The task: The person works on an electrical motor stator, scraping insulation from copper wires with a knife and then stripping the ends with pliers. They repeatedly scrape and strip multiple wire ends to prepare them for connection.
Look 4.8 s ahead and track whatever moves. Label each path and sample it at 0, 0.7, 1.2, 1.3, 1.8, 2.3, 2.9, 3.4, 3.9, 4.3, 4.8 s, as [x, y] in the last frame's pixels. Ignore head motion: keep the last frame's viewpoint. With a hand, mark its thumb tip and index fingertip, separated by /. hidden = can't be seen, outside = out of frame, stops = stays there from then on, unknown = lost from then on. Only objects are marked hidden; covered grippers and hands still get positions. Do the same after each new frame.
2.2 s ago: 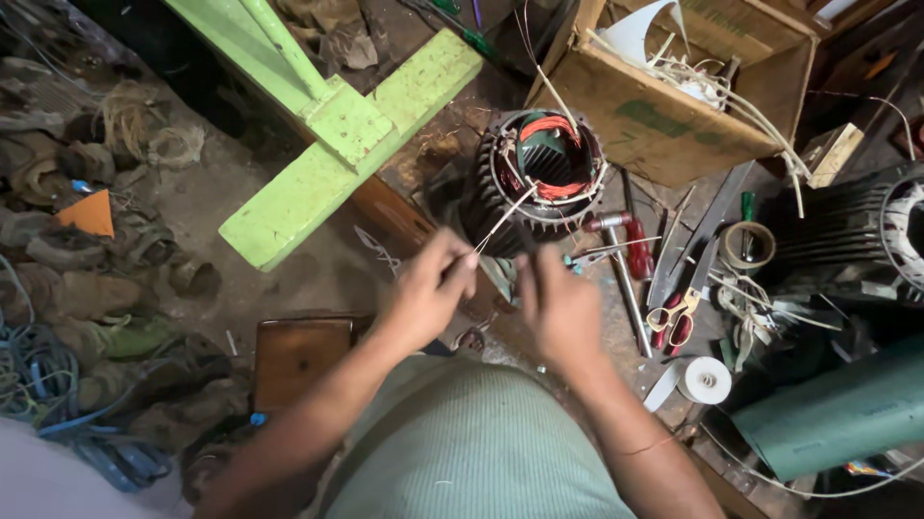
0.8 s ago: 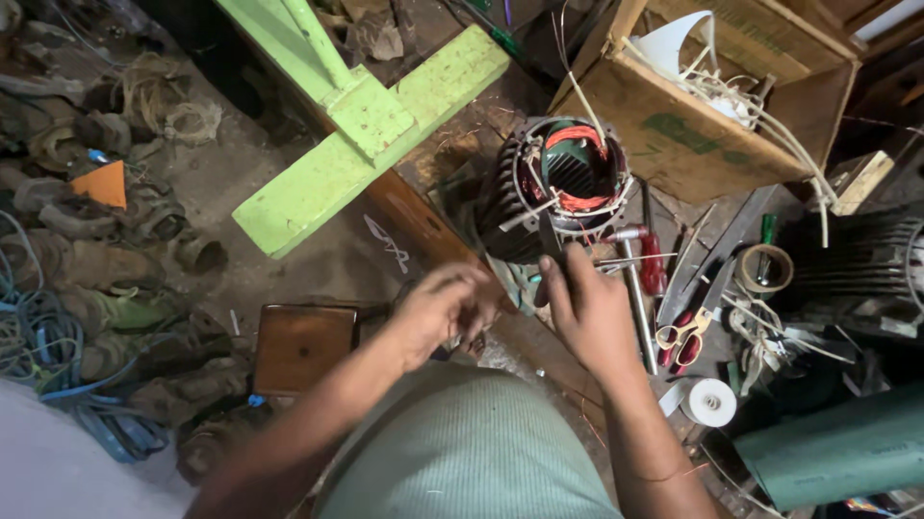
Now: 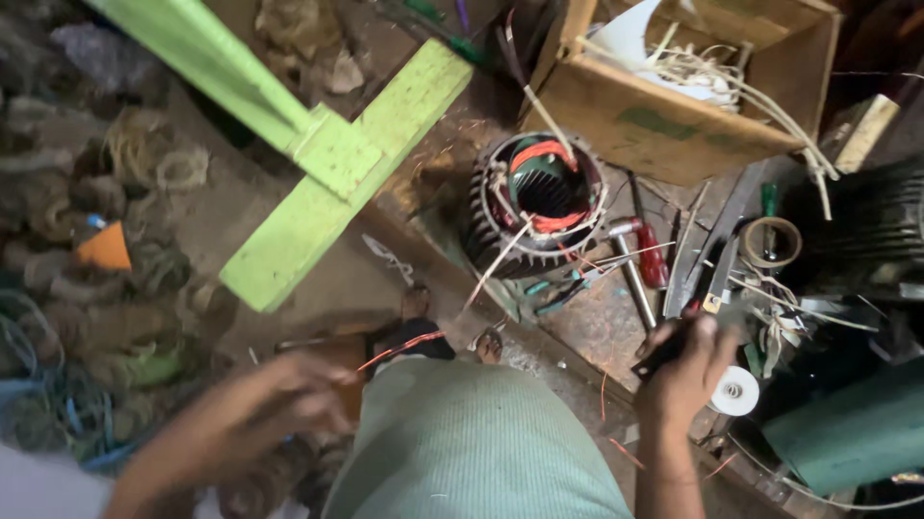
motor stator with red copper windings: [537, 199] [537, 199] [564, 211] [562, 211] [533, 196] [550, 187] [570, 179] stops
steel knife: [667, 349] [663, 254] stops
left hand: [320, 404]/[353, 376] [518, 140]/[531, 143] [598, 141]/[620, 173] [605, 140]/[629, 162] [485, 142]/[509, 130] [470, 160]/[479, 138] [468, 207]/[464, 184] [592, 246]/[596, 216] [584, 243]/[634, 236] [593, 254]/[616, 247] [606, 260]/[623, 250]
right hand: [684, 318]/[672, 312] [655, 344]/[686, 340] [551, 376]/[578, 361] [570, 336]/[608, 318] [607, 224]/[601, 192] [626, 143]/[584, 125] [657, 262]/[655, 254] [557, 288]/[560, 290] [527, 269]/[539, 269] [510, 301]/[546, 261] [598, 284]/[612, 280]

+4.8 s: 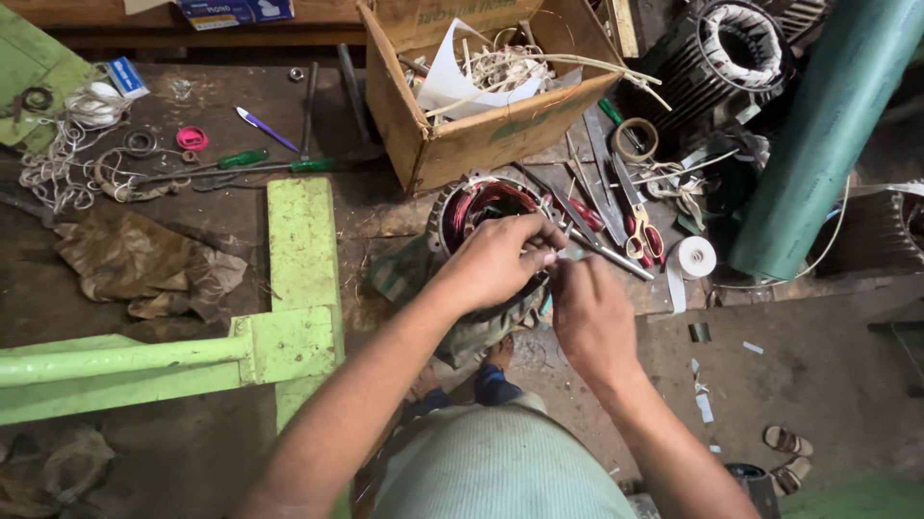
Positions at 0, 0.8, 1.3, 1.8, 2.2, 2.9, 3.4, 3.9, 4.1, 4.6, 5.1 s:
scissors with brass handles: [638, 218] [638, 218] [638, 218] [638, 218] [638, 218] [638, 218] [638, 218] [638, 218] [652, 212] [673, 188] [648, 198]
teal-handled cutting pliers: [560, 260] [560, 260] [560, 260] [560, 260] [560, 260] [560, 260] [560, 260] [560, 260] [560, 260] [564, 256] [496, 400]
red-handled long-nose pliers: [641, 231] [641, 231] [641, 231] [641, 231] [641, 231] [641, 231] [641, 231] [641, 231] [641, 231] [641, 231] [627, 218]
left hand: [553, 258]/[557, 241] [551, 255]/[555, 239] [553, 257]/[556, 242] [553, 256]/[554, 241] [553, 256]/[554, 240] [553, 258]/[555, 241] [548, 259]/[549, 243] [553, 374]/[553, 357] [592, 322]/[580, 283] [549, 269]/[540, 254] [495, 411]/[474, 415]
right hand: [559, 277]/[566, 267] [565, 268]/[559, 276] [559, 278]/[560, 271] [567, 266]/[558, 279] [561, 278]/[571, 262] [563, 286]/[563, 276] [573, 275]/[561, 284] [581, 299]/[589, 281] [620, 235]/[643, 218] [645, 211]/[662, 185] [612, 218]/[625, 215]

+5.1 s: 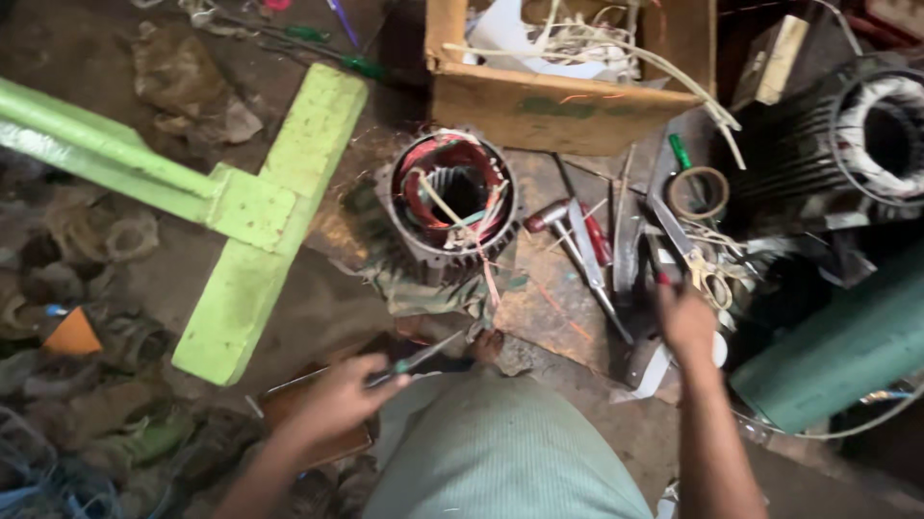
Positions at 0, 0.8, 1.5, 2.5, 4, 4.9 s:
teal-handled cutting pliers: [404, 366] [401, 267] [411, 266] [424, 260] [397, 280] [593, 321]
red-handled long-nose pliers: [663, 274] [571, 369] [538, 359] [529, 350] [568, 389] [567, 295]
left hand: [412, 379]/[398, 373] [405, 284]/[379, 275] [417, 288]/[401, 274] [426, 278]/[409, 263] [401, 303]/[385, 290] [488, 280]/[476, 274]
right hand: [652, 268]/[672, 273] [560, 387]/[587, 375] [526, 374]/[550, 353] [512, 396]/[550, 347] [565, 396]/[559, 410] [573, 369]/[570, 302]

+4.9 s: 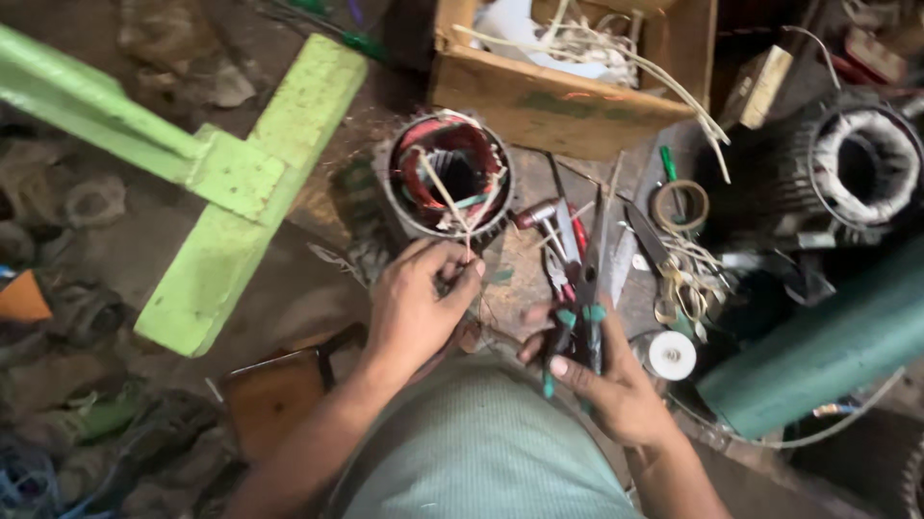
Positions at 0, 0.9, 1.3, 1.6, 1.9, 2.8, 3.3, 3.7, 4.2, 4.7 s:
teal-handled cutting pliers: [580, 313] [473, 265] [472, 270] [547, 311] [585, 295] [580, 302] stops
left hand: [478, 266]/[466, 261] [450, 275]/[446, 263] [442, 275]/[447, 269] [425, 253]/[434, 236] [371, 261]/[376, 263] [468, 256]/[473, 216] [467, 224]/[455, 216] [467, 230]/[455, 227] [443, 233]/[439, 211] [439, 233]/[441, 209]
right hand: [554, 361]/[556, 297] [493, 287]/[477, 245] [460, 287]/[473, 267] [545, 328]/[550, 317] [577, 301]/[596, 286] [498, 255]/[489, 219] [484, 237]/[477, 206] [496, 234]/[490, 228] [484, 240]/[487, 228] [496, 239]/[487, 219]

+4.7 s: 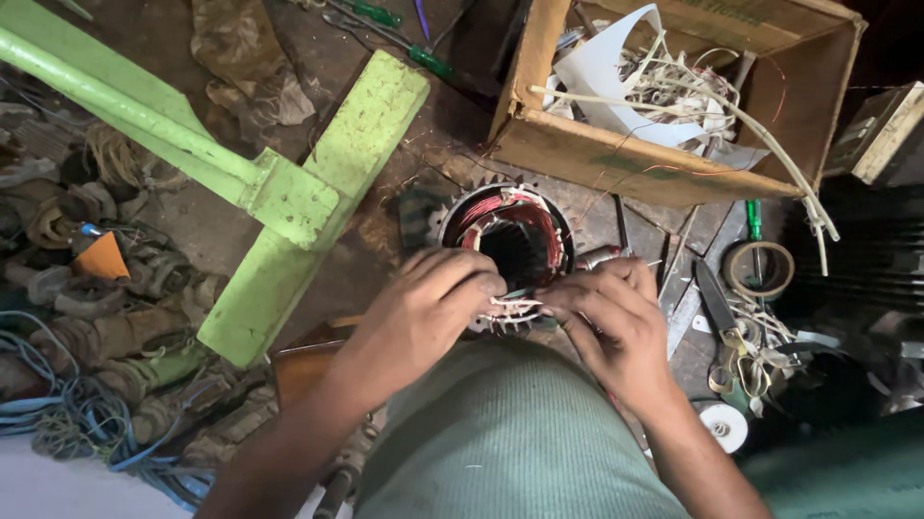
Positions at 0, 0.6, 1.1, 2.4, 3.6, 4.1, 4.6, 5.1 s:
left hand: [494, 314]/[499, 289] [536, 318]/[552, 286] [537, 313]/[544, 289] [521, 304]/[535, 273] [528, 296]/[542, 266] [520, 299]/[529, 278] [507, 309]/[521, 272] [511, 299]/[526, 265]
right hand: [553, 314]/[547, 295] [575, 309]/[577, 298] [584, 301]/[584, 293] [571, 289]/[571, 278] [568, 286]/[571, 277] [556, 300]/[557, 288] [554, 289]/[554, 275] [553, 282]/[558, 272]

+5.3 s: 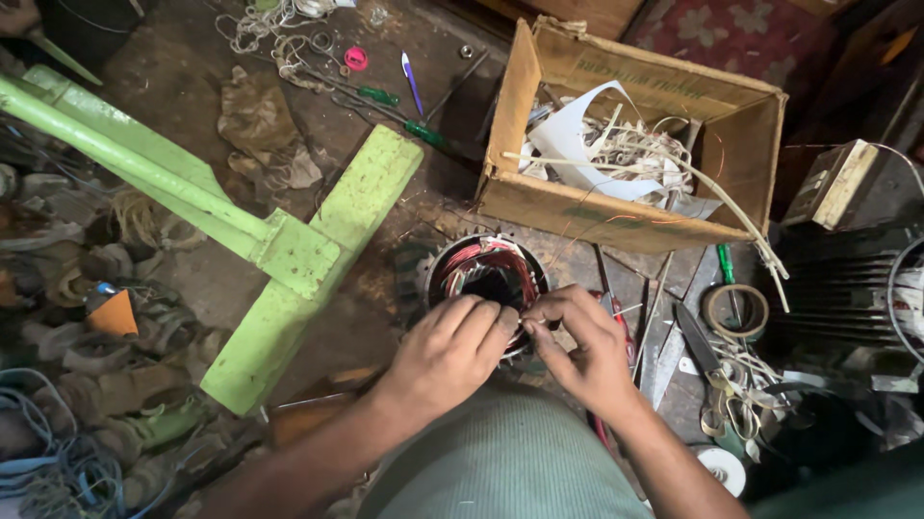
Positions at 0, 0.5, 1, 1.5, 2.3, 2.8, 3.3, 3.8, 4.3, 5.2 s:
motor stator with red copper windings: [484, 293] [484, 293] [484, 293] [484, 293] [484, 293] [484, 293] [484, 293] [504, 298] [507, 305] [515, 306]
left hand: [496, 343]/[508, 306] [456, 341]/[473, 323] [466, 337]/[484, 315] [479, 331]/[487, 307] [479, 303]/[482, 294] [490, 302]/[493, 279] [463, 317]/[475, 301] [466, 320]/[480, 309] [471, 327]/[481, 321] [510, 320]/[536, 286]
right hand: [533, 328]/[535, 317] [544, 334]/[534, 315] [537, 318]/[529, 299] [525, 339]/[509, 312] [516, 298]/[508, 284] [509, 296]/[508, 278] [486, 343]/[502, 307] [475, 347]/[504, 323] [490, 355]/[515, 334] [517, 348]/[542, 327]

